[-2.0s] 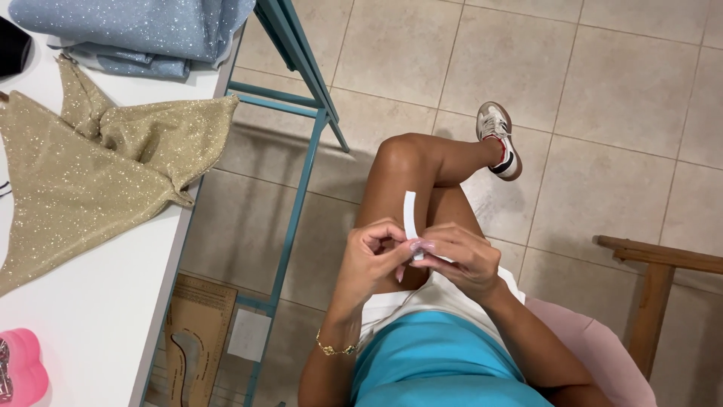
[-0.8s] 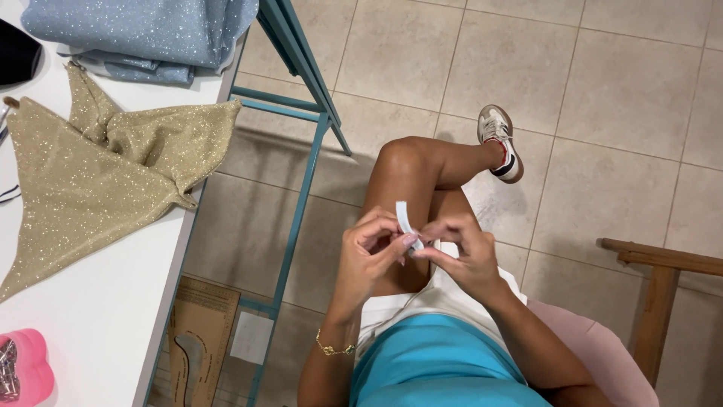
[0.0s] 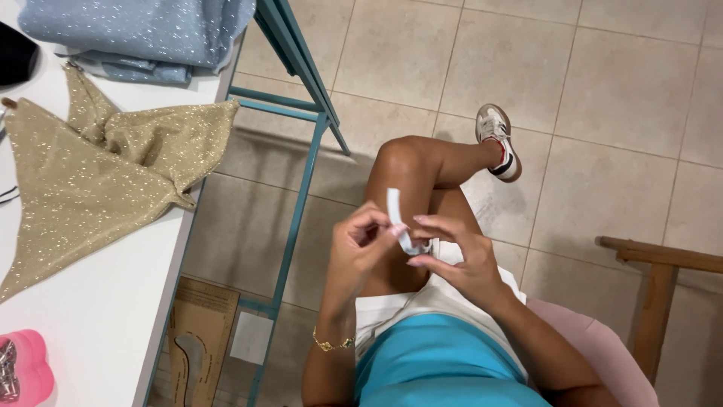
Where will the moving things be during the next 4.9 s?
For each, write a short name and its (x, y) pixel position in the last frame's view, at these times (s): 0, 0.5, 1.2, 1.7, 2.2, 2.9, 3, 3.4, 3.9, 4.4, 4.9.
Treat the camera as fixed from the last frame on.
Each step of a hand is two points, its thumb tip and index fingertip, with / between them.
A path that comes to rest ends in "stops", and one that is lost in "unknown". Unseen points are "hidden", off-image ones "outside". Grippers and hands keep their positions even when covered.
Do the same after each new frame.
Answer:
narrow pale blue fabric strap: (404, 240) (413, 234) (415, 236) (416, 245) (411, 246) (411, 249) (413, 249) (408, 246) (414, 238) (396, 236) (386, 236)
left hand: (404, 229)/(395, 234) (413, 252)/(412, 255) (416, 249)/(414, 250) (413, 241)/(415, 235) (402, 239)/(401, 237) (409, 244)/(404, 242) (418, 250)/(409, 250) (404, 234)/(398, 244) (410, 229)/(416, 217) (388, 217)/(389, 209) (351, 205)/(355, 208)
right hand: (409, 259)/(415, 220) (411, 255)/(414, 247) (412, 256)/(415, 243) (412, 258)/(416, 256) (407, 256)/(414, 257) (409, 256)/(411, 263) (408, 255)/(411, 262) (407, 252)/(411, 261) (414, 249)/(416, 252) (409, 250)/(402, 249) (411, 263)/(415, 260)

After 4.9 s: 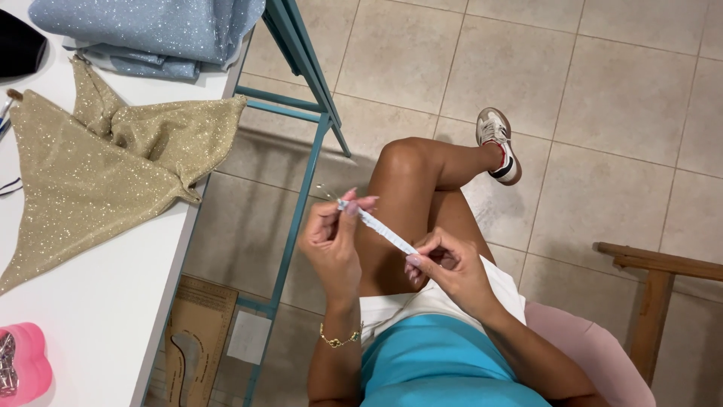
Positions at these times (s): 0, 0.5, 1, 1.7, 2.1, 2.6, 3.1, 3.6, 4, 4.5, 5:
narrow pale blue fabric strap: (386, 232) (401, 210) (410, 215) (400, 226) (408, 217) (396, 221) (401, 219) (405, 227) (396, 229) (400, 223) (371, 213)
left hand: (353, 201)/(357, 204) (345, 196)/(358, 178) (421, 218)/(431, 217) (377, 193)/(393, 188) (427, 225)/(431, 208) (388, 204)/(398, 197) (409, 221)/(412, 196) (404, 211)/(409, 202) (367, 195)/(373, 187) (422, 223)/(426, 210) (368, 198)/(378, 194)
right hand: (411, 260)/(415, 257) (407, 255)/(409, 255) (405, 239)/(402, 237) (415, 251)/(407, 259) (415, 236)/(409, 234) (413, 248)/(406, 258) (409, 241)/(402, 246) (416, 239)/(404, 243) (423, 256)/(411, 256) (414, 241)/(411, 237) (428, 250)/(426, 254)

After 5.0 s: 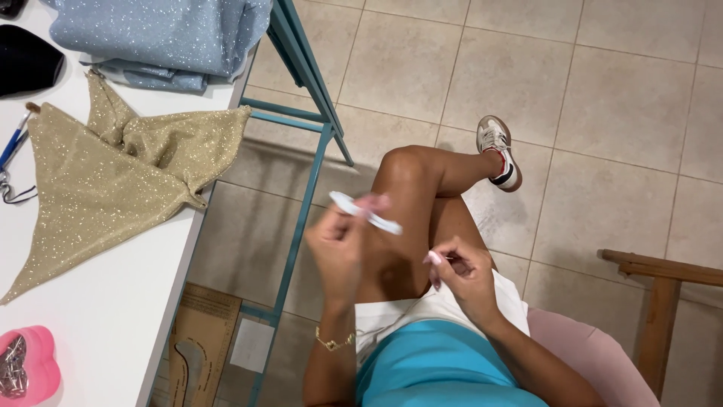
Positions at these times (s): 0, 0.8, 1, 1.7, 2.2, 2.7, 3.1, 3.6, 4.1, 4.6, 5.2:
narrow pale blue fabric strap: (373, 218) (378, 230) (368, 226) (397, 221) (403, 220) (396, 229) (400, 230) (400, 229) (388, 238) (401, 227) (393, 231)
left hand: (370, 204)/(380, 200) (331, 196)/(345, 182) (331, 196)/(345, 182) (387, 213)/(404, 198) (394, 210)/(384, 169) (372, 203)/(376, 194) (365, 201)/(374, 187) (395, 206)/(411, 203) (341, 193)/(357, 184) (385, 221)/(404, 198) (375, 201)/(384, 204)
right hand: (430, 255)/(427, 260) (423, 257)/(417, 263) (431, 269)/(429, 277) (390, 241)/(392, 239) (403, 232)/(392, 233) (399, 231)/(392, 244) (406, 238)/(397, 251) (408, 239)/(402, 248) (411, 261)/(407, 272) (411, 245)/(405, 251) (413, 252)/(406, 262)

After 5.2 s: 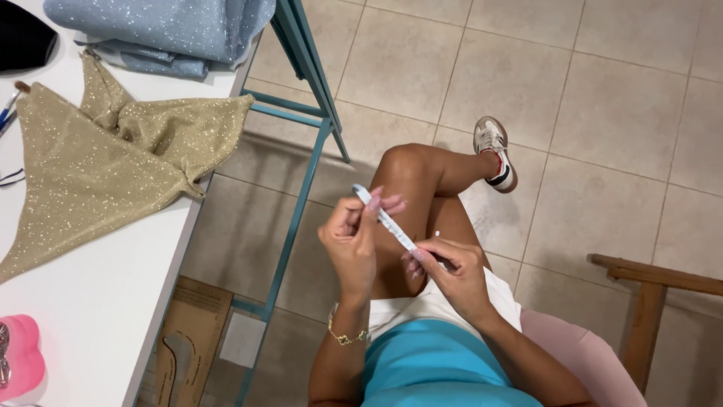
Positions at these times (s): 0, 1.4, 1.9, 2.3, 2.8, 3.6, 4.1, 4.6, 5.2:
narrow pale blue fabric strap: (394, 228) (393, 224) (407, 211) (404, 220) (403, 229) (411, 227) (405, 228) (395, 222) (396, 222)
left hand: (378, 197)/(386, 200) (374, 195)/(393, 190) (421, 216)/(432, 196) (407, 209)/(423, 204) (374, 190)/(391, 187) (415, 205)/(431, 204) (386, 195)/(403, 188) (363, 186)/(381, 177) (379, 190)/(400, 189)
right hand: (413, 250)/(406, 260) (419, 256)/(412, 266) (422, 237)/(413, 240) (417, 241)/(411, 251) (428, 258)/(422, 269) (420, 241)/(416, 249) (431, 258)/(425, 264) (434, 260)/(434, 260) (409, 245)/(408, 260)

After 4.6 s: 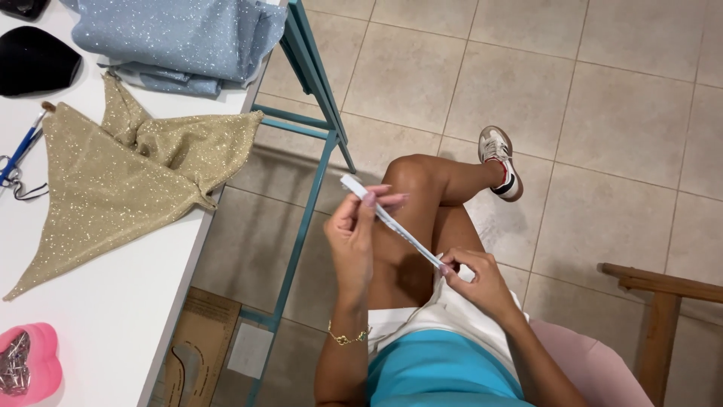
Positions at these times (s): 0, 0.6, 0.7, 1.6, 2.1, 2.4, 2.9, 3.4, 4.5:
narrow pale blue fabric strap: (400, 230) (401, 229) (409, 230) (414, 221) (414, 229) (401, 228) (418, 222) (402, 229) (396, 230)
left hand: (368, 194)/(386, 186) (383, 197)/(404, 197) (406, 203)/(423, 208) (400, 198)/(420, 196) (405, 199)/(421, 196) (375, 190)/(395, 185) (423, 226)/(427, 208) (387, 194)/(391, 205) (373, 197)/(384, 194)
right hand: (440, 267)/(440, 267) (414, 252)/(414, 267) (417, 251)/(410, 259) (421, 237)/(408, 243) (409, 255)/(405, 243) (409, 240)/(403, 255) (421, 233)/(411, 247) (418, 251)/(412, 266) (416, 260)/(409, 274)

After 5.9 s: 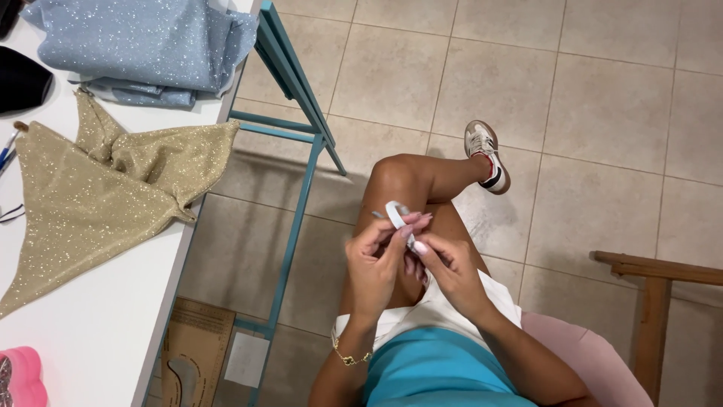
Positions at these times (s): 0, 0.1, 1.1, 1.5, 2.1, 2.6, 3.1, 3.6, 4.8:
narrow pale blue fabric strap: (401, 225) (402, 226) (398, 228) (403, 226) (413, 238) (380, 217) (378, 222) (388, 211) (396, 231)
left hand: (413, 224)/(420, 217) (408, 222)/(416, 218) (384, 215)/(392, 196) (410, 222)/(417, 216) (399, 213)/(409, 208) (327, 176)/(346, 171) (351, 163)/(366, 161) (365, 178)/(380, 169) (384, 197)/(394, 213)
right hand: (417, 239)/(406, 262) (413, 243)/(405, 266) (423, 255)/(411, 260) (420, 248)/(414, 261) (434, 266)/(422, 275) (437, 261)/(430, 259) (427, 271)/(430, 265) (384, 232)/(380, 236) (404, 248)/(399, 259)

